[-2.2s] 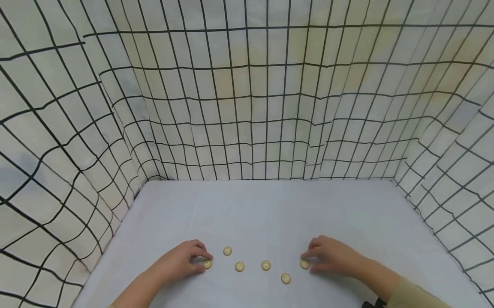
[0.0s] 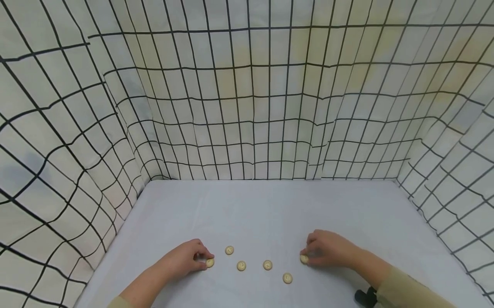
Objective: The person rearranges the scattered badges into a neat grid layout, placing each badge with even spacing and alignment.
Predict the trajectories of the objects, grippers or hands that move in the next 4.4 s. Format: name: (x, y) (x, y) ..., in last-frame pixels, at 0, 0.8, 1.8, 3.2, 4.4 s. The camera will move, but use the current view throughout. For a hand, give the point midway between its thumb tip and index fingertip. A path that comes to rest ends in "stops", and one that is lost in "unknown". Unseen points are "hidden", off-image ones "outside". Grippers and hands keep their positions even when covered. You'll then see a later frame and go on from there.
round cream badge: (304, 258) (285, 239) (268, 206) (266, 200) (266, 200)
right hand: (294, 258) (275, 239) (259, 208) (257, 200) (275, 233)

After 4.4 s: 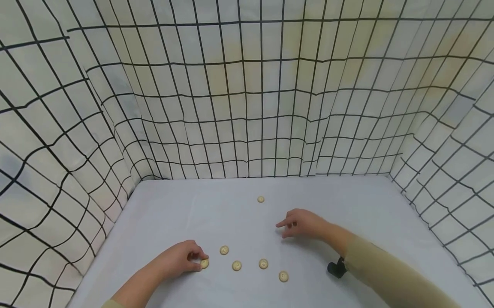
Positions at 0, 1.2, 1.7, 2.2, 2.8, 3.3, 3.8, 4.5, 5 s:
round cream badge: (283, 276) (283, 276) (283, 277) (284, 277) (285, 270) (289, 254) (291, 230) (290, 203) (287, 197)
right hand: (270, 231) (275, 275) (273, 276) (273, 277) (274, 269) (279, 253) (281, 231) (280, 204) (278, 198)

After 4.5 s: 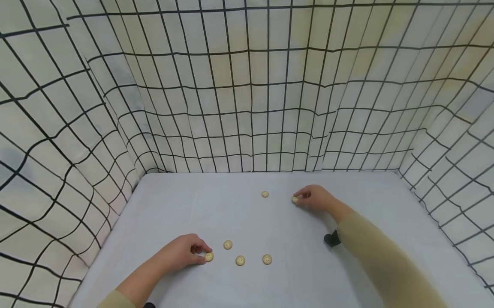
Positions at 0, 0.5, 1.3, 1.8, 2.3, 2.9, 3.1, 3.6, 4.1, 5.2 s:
right hand: (285, 200) (283, 193) (283, 192) (283, 193) (286, 198) (280, 218) (274, 228) (262, 255) (257, 258) (258, 260)

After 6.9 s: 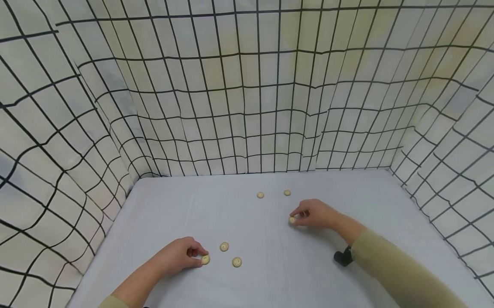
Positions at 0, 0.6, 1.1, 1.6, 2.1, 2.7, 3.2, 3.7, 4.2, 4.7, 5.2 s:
round cream badge: (293, 220) (309, 200) (315, 191) stops
right hand: (282, 220) (299, 200) (305, 193) (304, 191) (305, 191) (304, 196) (289, 208) (270, 224) (250, 243) (234, 256) (228, 261)

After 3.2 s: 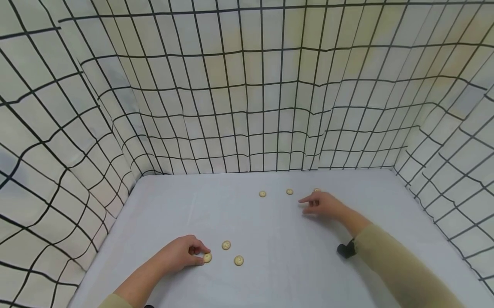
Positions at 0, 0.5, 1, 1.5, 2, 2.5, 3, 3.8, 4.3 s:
round cream badge: (239, 260) (239, 260) (239, 260) (239, 260) (239, 260) (239, 261) (238, 260) (246, 249) (266, 236)
right hand: (291, 207) (272, 223) (252, 242) (236, 255) (230, 260) (230, 260) (230, 260) (238, 248) (257, 236)

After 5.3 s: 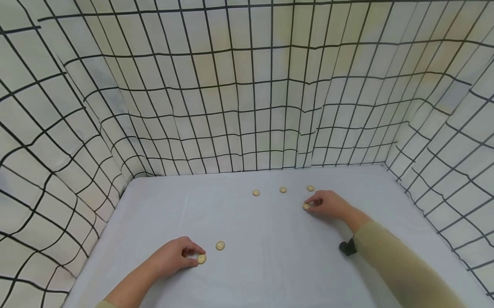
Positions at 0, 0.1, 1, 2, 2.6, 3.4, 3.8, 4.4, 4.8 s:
round cream badge: (306, 206) (309, 204) (316, 199) (315, 199) hidden hidden (316, 200) stops
right hand: (297, 207) (299, 204) (306, 200) (305, 198) (300, 199) (268, 208) (244, 220) (219, 237) (212, 243)

